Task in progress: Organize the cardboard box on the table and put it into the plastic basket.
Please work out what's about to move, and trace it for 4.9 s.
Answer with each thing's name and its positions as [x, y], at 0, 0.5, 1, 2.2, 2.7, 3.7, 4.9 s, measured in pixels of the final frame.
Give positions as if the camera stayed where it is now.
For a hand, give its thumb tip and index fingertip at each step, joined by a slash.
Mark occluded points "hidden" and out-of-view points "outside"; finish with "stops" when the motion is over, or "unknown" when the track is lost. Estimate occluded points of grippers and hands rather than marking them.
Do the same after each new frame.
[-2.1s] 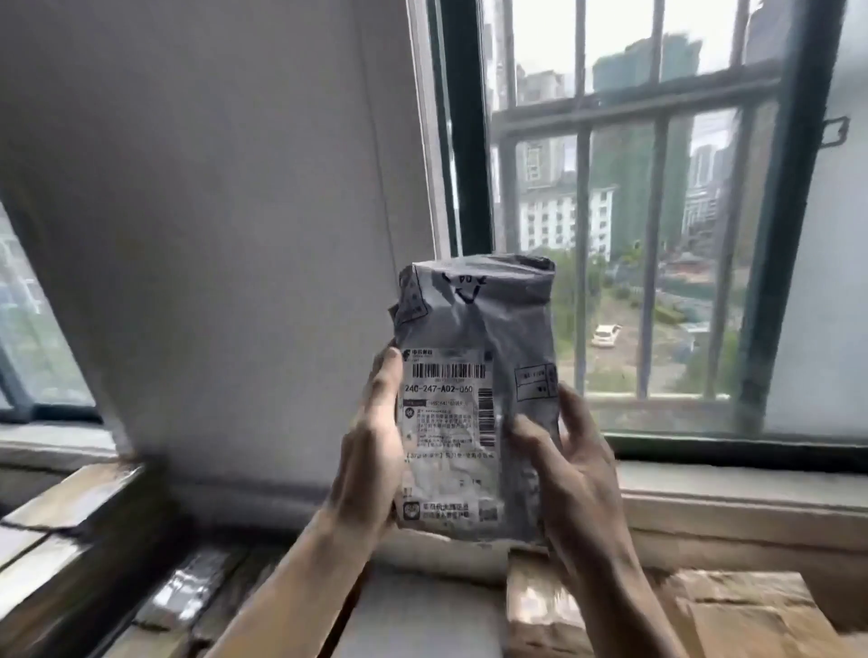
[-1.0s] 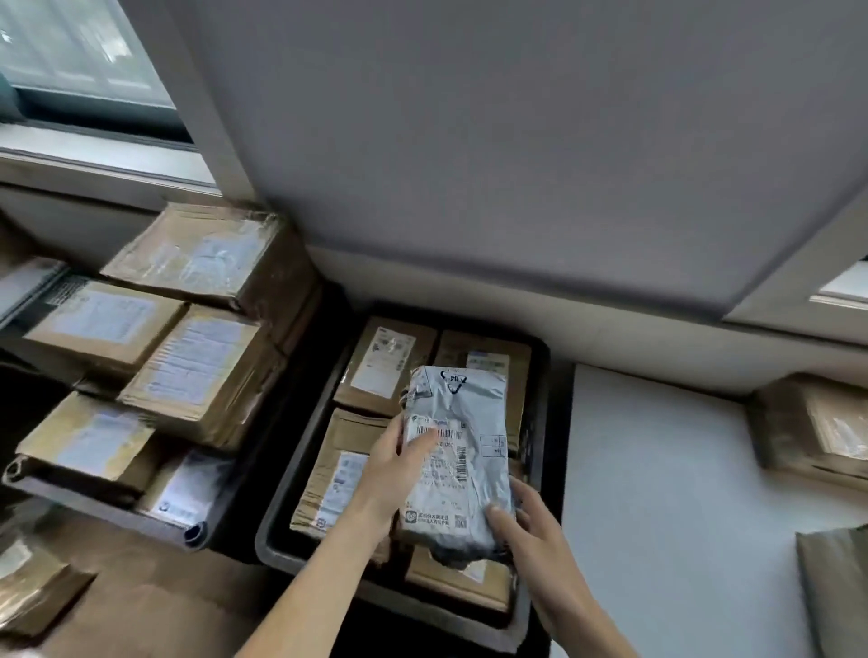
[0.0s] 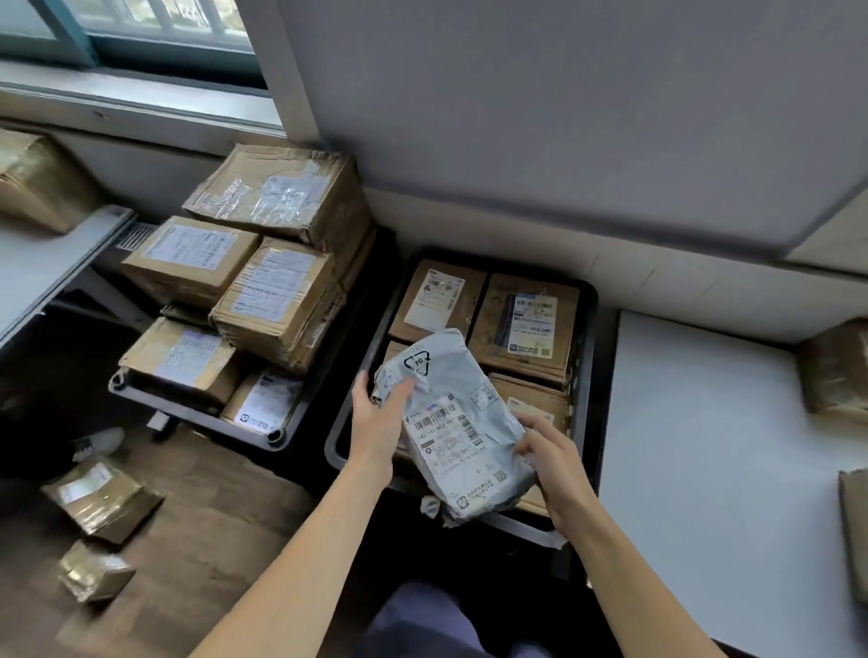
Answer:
grey mailer bag with recycling symbol: [454, 427] [332, 415] [172, 365] [191, 336] [188, 335] [134, 331] hidden
left hand: [414, 372]/[368, 366] [244, 399]/[244, 406] [85, 353]/[90, 346] [127, 332]/[117, 324] [129, 330]/[118, 322] [336, 432]/[344, 430] outside
right hand: [518, 454]/[496, 423] [380, 412]/[404, 403] [216, 370]/[230, 361] [309, 361]/[332, 364] [281, 339]/[308, 324] [372, 434]/[378, 419] outside

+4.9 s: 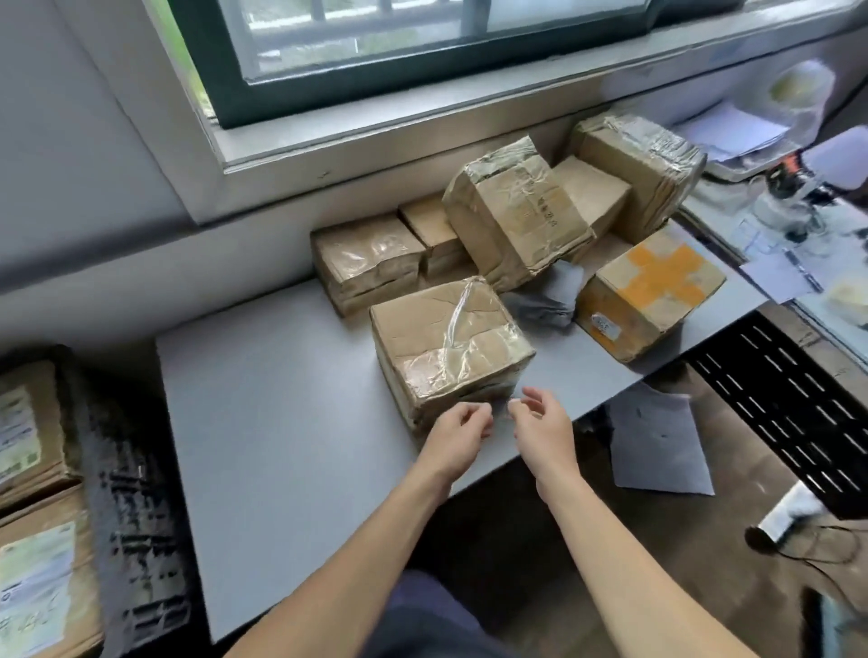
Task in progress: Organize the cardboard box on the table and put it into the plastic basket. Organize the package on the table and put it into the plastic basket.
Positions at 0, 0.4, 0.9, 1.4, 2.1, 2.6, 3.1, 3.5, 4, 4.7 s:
grey mailer bag with 950 sticker: [549, 294] [549, 294] [549, 294] [549, 294] [549, 294] [535, 270] [516, 303] [523, 351] [462, 443] [423, 441]
cardboard box with printed Chinese characters: [515, 214] [515, 214] [516, 207] [425, 181] [277, 334] stops
creased cardboard box with clear tape: [450, 346] [408, 324] [412, 299] stops
left hand: [488, 406]/[495, 415] [471, 337]/[483, 356] [541, 250]/[526, 238] [423, 173]/[394, 186] [258, 368]/[236, 364] [519, 274]/[513, 263] [510, 321]/[495, 324] [488, 366]/[472, 371] [443, 424]/[436, 444] [395, 440]/[405, 443]
right hand: [514, 400]/[518, 385] [478, 326]/[475, 304] [565, 213]/[571, 195] [489, 141]/[487, 125] [332, 357]/[325, 349] [522, 300]/[524, 282] [524, 296]/[515, 274] [540, 358]/[531, 322] [488, 440]/[491, 424] [429, 412]/[427, 419]

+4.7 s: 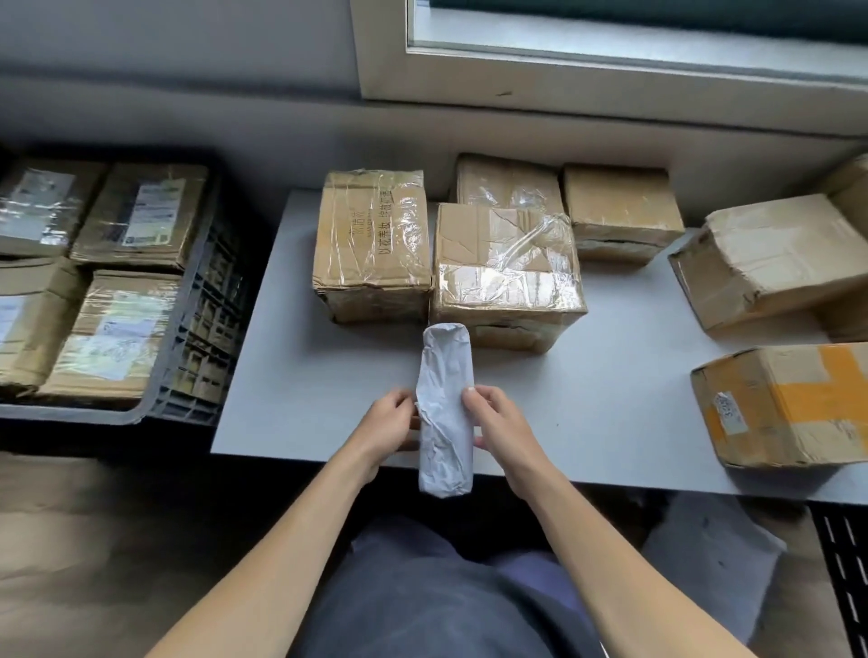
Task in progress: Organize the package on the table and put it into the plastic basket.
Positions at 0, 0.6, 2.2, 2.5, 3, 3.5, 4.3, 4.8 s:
grey mailer bag with 950 sticker: [446, 410] [441, 404] [430, 339] [428, 323] [413, 307] [457, 317] [489, 269] [491, 274]
left hand: [421, 392]/[429, 400] [408, 425]/[402, 394] [389, 320]/[425, 321] [393, 313]/[424, 306] [429, 329]/[435, 335] [394, 272]/[419, 290] [374, 259]/[364, 215] [339, 262]/[393, 229]
right hand: [465, 387]/[461, 392] [467, 428]/[462, 409] [488, 279]/[489, 332] [509, 296]/[519, 324] [498, 312]/[486, 315] [492, 323]/[466, 342] [569, 261]/[556, 233] [576, 258]/[561, 228]

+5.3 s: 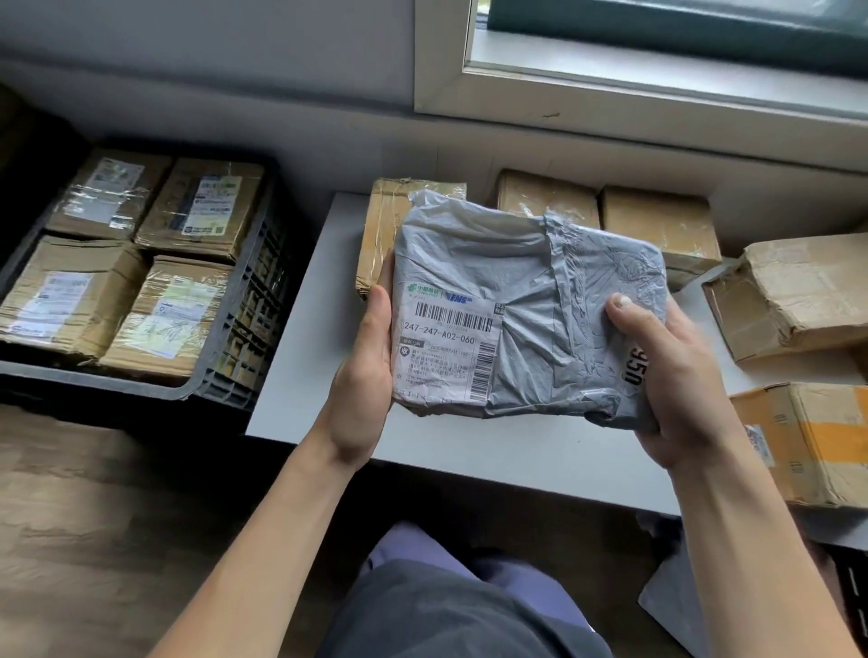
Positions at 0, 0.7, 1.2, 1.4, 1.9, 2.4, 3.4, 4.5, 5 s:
grey mailer bag with 950 sticker: [526, 312] [414, 369] [212, 332] [147, 326] [54, 318] outside outside outside outside
left hand: [381, 285]/[429, 251] [229, 377]/[266, 363] outside/[40, 302] outside outside outside outside outside outside
right hand: [609, 302]/[594, 272] [481, 367]/[470, 341] [193, 321]/[202, 301] [104, 314]/[129, 297] outside/[43, 273] outside outside outside outside

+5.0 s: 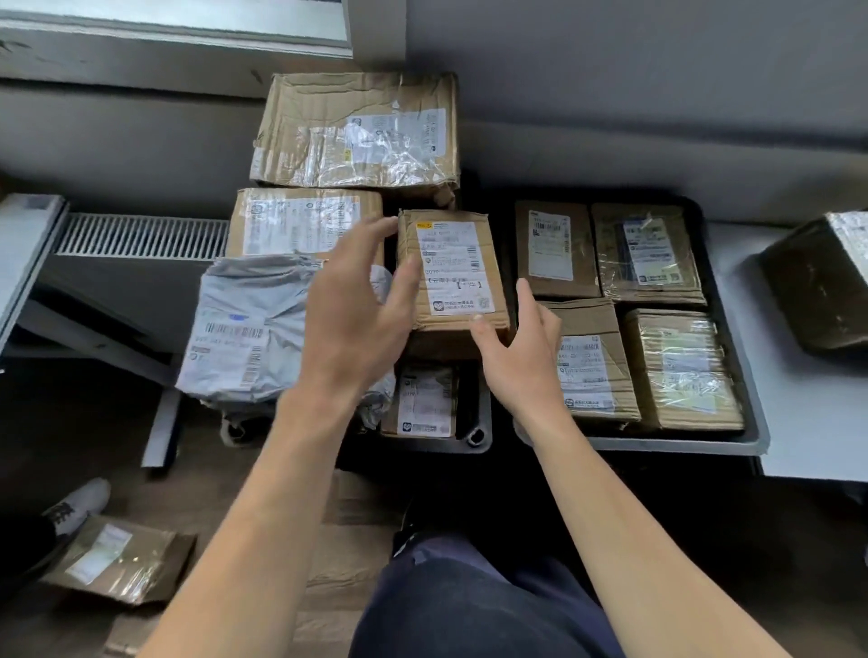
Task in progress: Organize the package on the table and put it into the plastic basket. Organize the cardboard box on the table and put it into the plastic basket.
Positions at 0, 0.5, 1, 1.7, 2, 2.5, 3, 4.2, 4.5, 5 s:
left hand: [414, 257]/[394, 218] [747, 397]/[724, 365] outside outside outside outside outside outside outside outside
right hand: [478, 312]/[524, 275] [768, 378]/[770, 359] outside outside outside outside outside outside outside outside

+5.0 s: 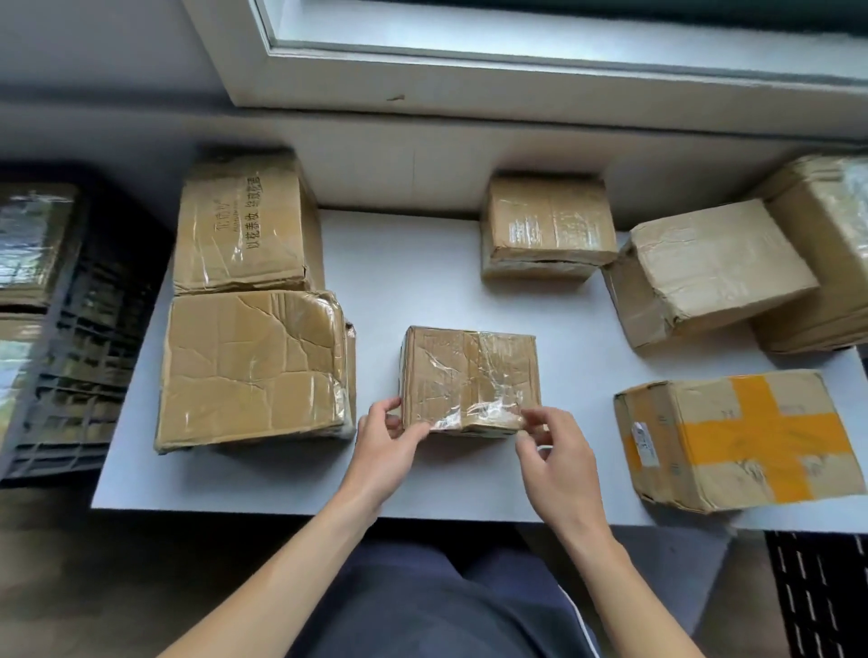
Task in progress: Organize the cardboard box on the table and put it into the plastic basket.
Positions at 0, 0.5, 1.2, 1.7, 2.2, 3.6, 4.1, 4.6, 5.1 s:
small taped cardboard box with shipping label: [471, 381] [483, 396] [479, 423] [491, 405] [483, 380] [489, 396] [504, 409] [498, 384] [474, 414]
left hand: [426, 419]/[403, 395] [465, 412]/[429, 383] [416, 414]/[422, 417] [407, 421]/[423, 416] [458, 387]/[436, 388] [413, 416]/[415, 412] [467, 420]/[447, 415] [448, 432]/[447, 386] [423, 440]/[430, 433]
right hand: [522, 433]/[519, 413] [546, 415]/[557, 385] [537, 439]/[541, 403] [573, 402]/[559, 428] [566, 417]/[546, 420] [561, 406]/[545, 396] [558, 428]/[539, 431] [560, 358]/[514, 364] [518, 427]/[511, 400]

